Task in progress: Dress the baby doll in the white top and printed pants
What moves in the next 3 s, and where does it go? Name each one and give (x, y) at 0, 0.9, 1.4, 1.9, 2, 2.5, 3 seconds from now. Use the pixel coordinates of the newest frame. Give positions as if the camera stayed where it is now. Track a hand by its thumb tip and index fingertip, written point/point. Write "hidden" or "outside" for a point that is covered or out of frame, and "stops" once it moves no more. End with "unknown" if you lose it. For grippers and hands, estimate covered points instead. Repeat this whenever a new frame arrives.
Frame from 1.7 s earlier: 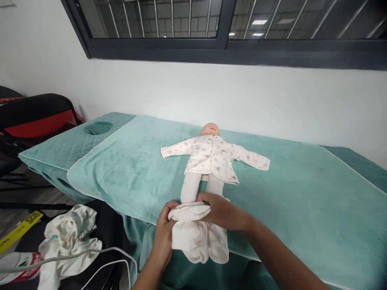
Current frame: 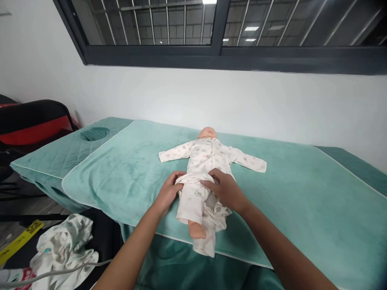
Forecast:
white printed baby pants: (201, 206) (203, 210) (203, 211) (201, 203) (204, 202) (207, 203) (208, 198)
white long-sleeved baby top: (210, 156) (219, 159) stops
left hand: (184, 186)/(186, 176) (189, 160)/(188, 163) (193, 180)/(194, 181) (191, 162)/(191, 163) (188, 161)/(186, 162) (185, 164)/(183, 166) (190, 165)/(187, 167)
right hand: (203, 182)/(210, 184) (255, 174)/(256, 177) (217, 195)/(218, 198) (215, 185)/(225, 189) (219, 180)/(229, 186) (227, 171)/(228, 176) (222, 157)/(222, 161)

